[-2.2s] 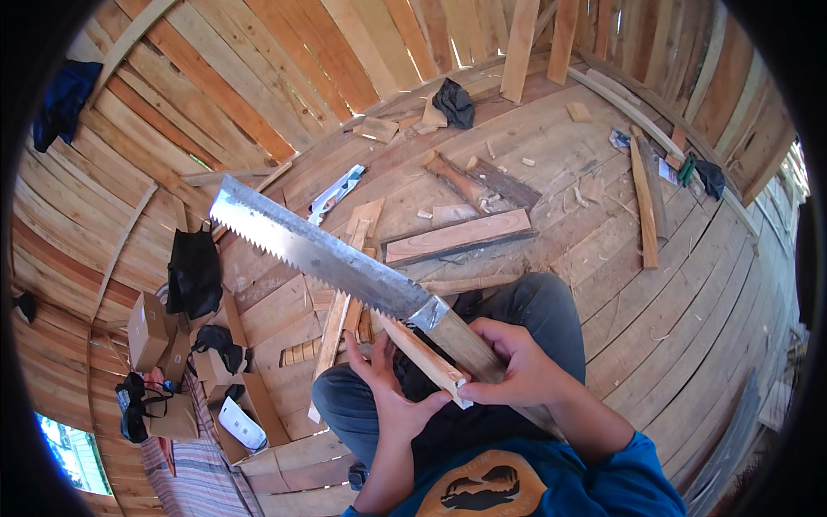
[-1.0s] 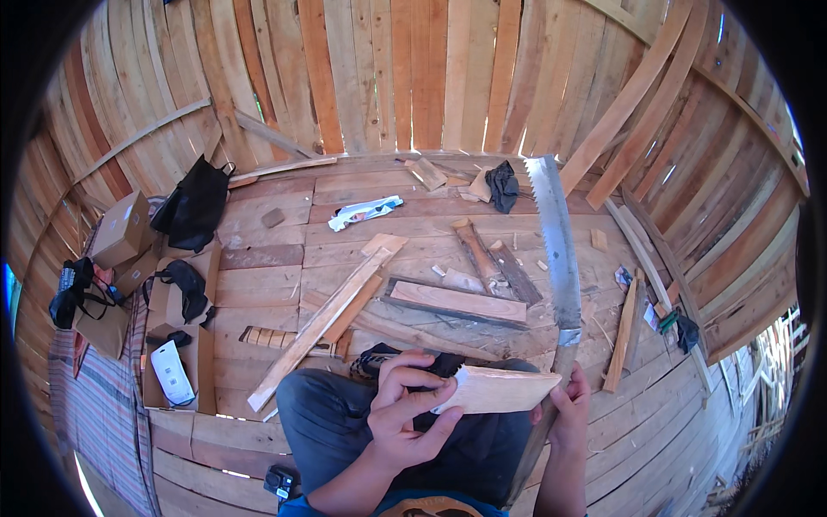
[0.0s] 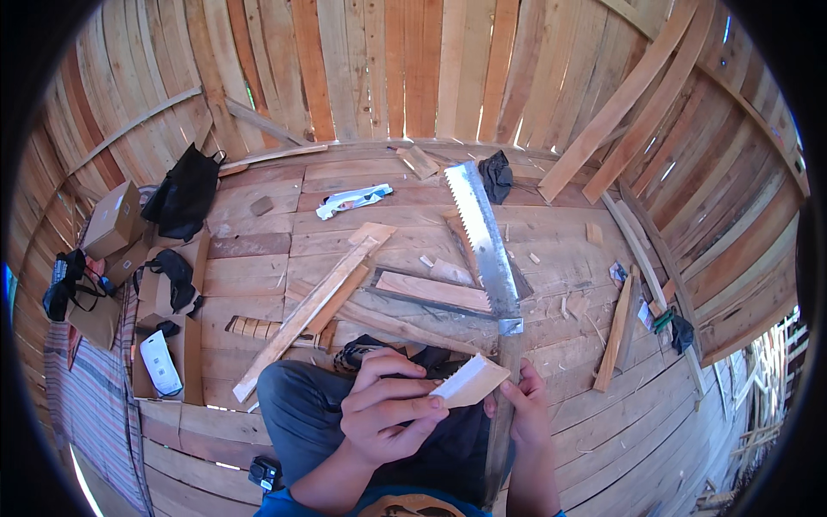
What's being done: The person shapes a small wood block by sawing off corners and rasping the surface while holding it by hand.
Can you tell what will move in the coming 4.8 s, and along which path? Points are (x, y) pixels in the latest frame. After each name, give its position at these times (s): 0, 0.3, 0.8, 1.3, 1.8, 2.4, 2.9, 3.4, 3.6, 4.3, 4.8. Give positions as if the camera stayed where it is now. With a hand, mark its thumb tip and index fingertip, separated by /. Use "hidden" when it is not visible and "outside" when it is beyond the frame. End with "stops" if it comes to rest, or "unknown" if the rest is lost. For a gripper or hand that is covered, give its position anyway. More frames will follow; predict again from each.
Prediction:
hand saw with wooden handle: (501, 287) (510, 288) (552, 406) (537, 405) (509, 427) (505, 430) (511, 429) (515, 422) (518, 411) (509, 424) (516, 415)
small rectangular wood block: (468, 383) (434, 384) (473, 404) (474, 414) (474, 418) stops
left hand: (454, 415)/(442, 397) (433, 395)/(380, 391) (474, 414)/(460, 402) (477, 429)/(482, 417) stops
right hand: (503, 381)/(505, 364) (513, 375)/(513, 363) (545, 424)/(545, 413) (515, 450)/(526, 443) (525, 459)/(529, 450) (528, 458)/(529, 448) (532, 452)/(534, 442) (535, 449)/(535, 441) (539, 444)/(541, 438) (533, 446)/(535, 442) (532, 444)/(533, 439)

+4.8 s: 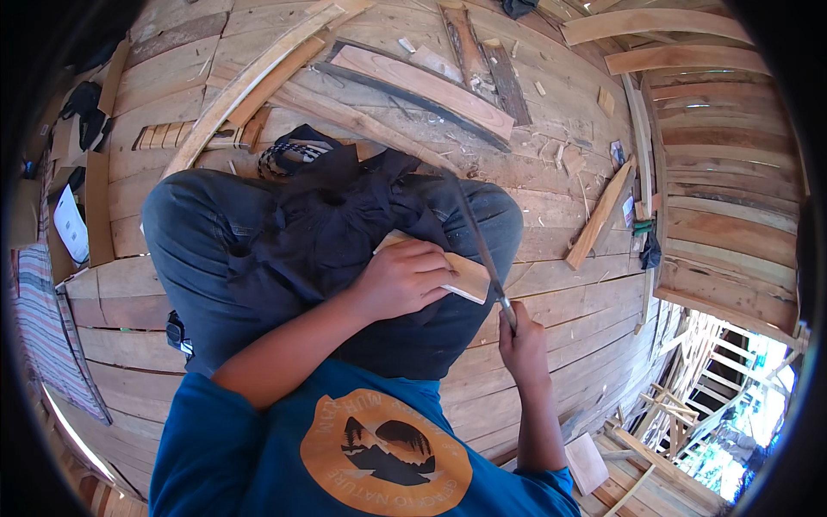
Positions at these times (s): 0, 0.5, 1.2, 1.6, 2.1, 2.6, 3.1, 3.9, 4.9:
hand saw with wooden handle: (491, 271) (518, 251) (502, 236) (500, 230) (523, 245) (530, 244) (533, 243) (528, 245) (496, 260)
small rectangular wood block: (437, 268) (440, 267) (325, 83) (389, 3) outside outside outside outside (434, 255)
left hand: (442, 293)/(451, 279) (444, 290)/(452, 278) (306, 38)/(325, 33) outside outside outside outside outside (395, 249)/(427, 234)
right hand: (504, 317)/(506, 310) (505, 308)/(509, 301) (476, 292)/(488, 279) (471, 291)/(481, 281) (485, 300)/(494, 279) (488, 297)/(495, 276) (487, 296)/(494, 277) (487, 291)/(492, 276) (486, 309)/(468, 315)

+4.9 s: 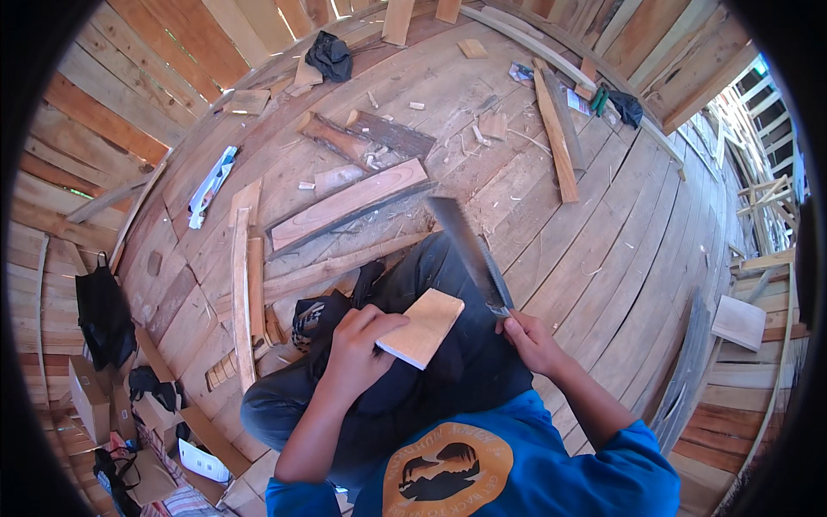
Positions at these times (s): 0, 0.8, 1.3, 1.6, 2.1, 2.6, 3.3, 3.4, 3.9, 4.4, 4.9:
hand saw with wooden handle: (485, 279) (430, 318) (431, 324) (423, 331) (414, 345) (444, 319) (442, 334) (442, 318) (444, 321) (452, 301) (449, 308)
left hand: (396, 345)/(401, 323) (404, 369)/(397, 339) (382, 355)/(400, 313) (378, 353)/(405, 308) (389, 355)/(420, 305) (391, 351)/(413, 308) (399, 349)/(423, 311) (400, 354)/(418, 312) (387, 354)/(411, 317) (397, 356)/(422, 314) (384, 351)/(412, 311)
right hand: (505, 322)/(501, 332) (479, 342)/(489, 353) (474, 358)/(483, 381) (469, 361)/(481, 384) (467, 367)/(479, 378) (477, 356)/(488, 366) (480, 350)/(489, 362) (479, 343)/(489, 354) (477, 345)/(495, 350) (485, 330)/(506, 336) (485, 341)/(496, 354)

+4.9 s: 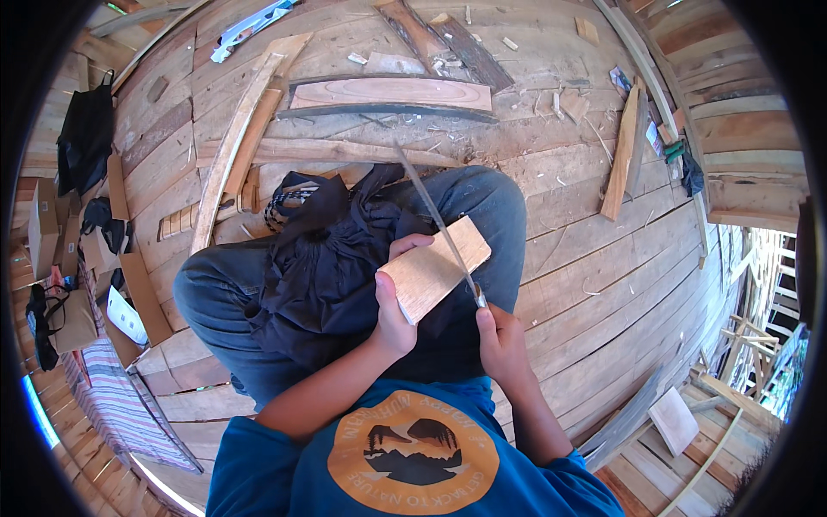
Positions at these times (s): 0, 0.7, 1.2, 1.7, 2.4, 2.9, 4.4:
hand saw with wooden handle: (456, 253) (499, 247) (505, 245) (477, 258) (458, 251) (429, 266) (441, 256)
small rectangular wood block: (434, 268) (444, 290) (448, 286) (424, 298) (429, 280) (427, 272) (425, 272)
left hand: (374, 271)/(422, 237) (407, 315)/(426, 275) (427, 319)/(422, 250) (408, 341)/(424, 256) (406, 310)/(422, 256) (373, 271)/(413, 243) (376, 280)/(419, 246)
right hand: (479, 307)/(480, 325) (509, 297)/(496, 326) (511, 295)/(496, 326) (493, 309)/(488, 330) (482, 299)/(489, 321) (466, 314)/(482, 329) (485, 299)/(503, 313)

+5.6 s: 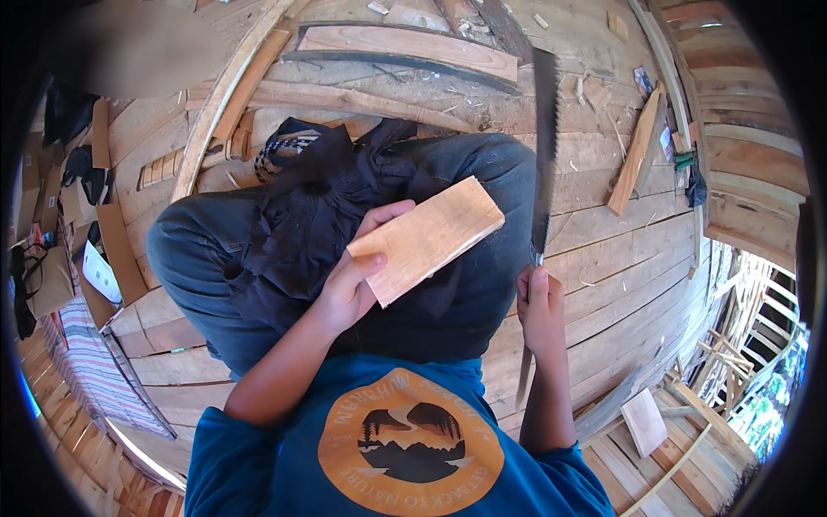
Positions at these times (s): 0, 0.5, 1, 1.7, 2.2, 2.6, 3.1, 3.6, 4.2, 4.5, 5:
hand saw with wooden handle: (541, 207) (546, 199) (545, 201) (511, 194) (438, 250) (438, 235) (407, 249) (433, 232) (418, 237) (499, 221) (523, 216)
small rectangular wood block: (425, 240) (428, 236) (441, 279) (447, 280) (446, 270) (434, 261) (431, 267) (430, 276) (450, 306) (474, 302) (480, 271)
left hand: (382, 253)/(405, 200) (462, 275)/(457, 237) (460, 271)/(464, 238) (454, 344)/(442, 254) (437, 322)/(434, 250) (417, 314)/(428, 253) (404, 332)/(423, 256) (404, 337)/(429, 259) (438, 393)/(430, 266) (479, 389)/(467, 264) (454, 324)/(471, 254)
right hand: (535, 263)/(520, 296) (535, 263)/(509, 282) (514, 273)/(501, 286) (486, 271)/(469, 283) (482, 300)/(487, 321) (471, 284)/(479, 308) (452, 304)/(473, 323) (468, 286)/(490, 308) (461, 290)/(476, 312) (488, 292)/(459, 313) (527, 279)/(492, 315)

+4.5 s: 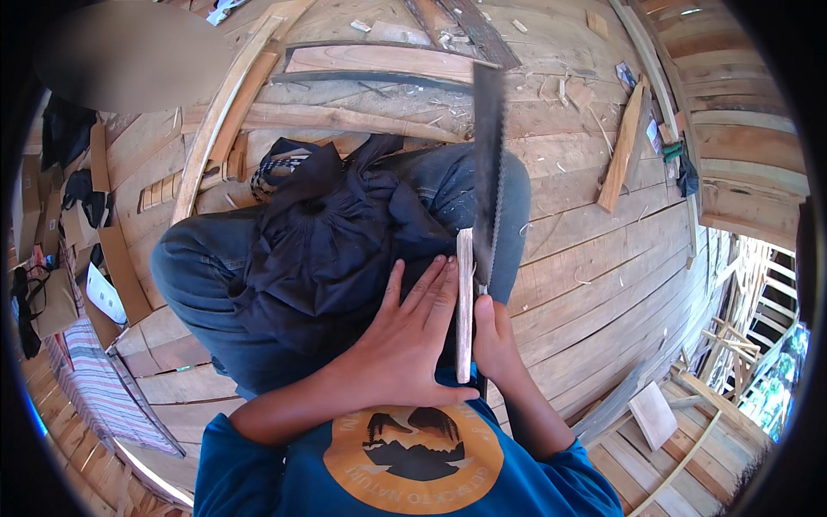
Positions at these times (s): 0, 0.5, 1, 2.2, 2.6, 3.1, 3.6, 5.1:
hand saw with wooden handle: (486, 226) (508, 219) (471, 224) (449, 229) (482, 210) (503, 214) (487, 223) (437, 277)
small rectangular wood block: (465, 305) (467, 275) (479, 261) (469, 269) (464, 271) (464, 278) (477, 286) (456, 291)
left hand: (475, 389)/(456, 269) (445, 326)/(457, 259) (457, 284)/(460, 259) (452, 295)/(452, 278) (446, 296)/(443, 280) (422, 311)/(453, 281) (466, 339)/(494, 298) (452, 343)/(434, 276)
right hand: (479, 295)/(454, 317) (516, 279)/(485, 317) (505, 295)/(492, 317) (488, 287)/(496, 308) (503, 258)/(510, 287) (516, 272)/(514, 303) (505, 289)/(493, 321) (478, 327)/(483, 337)

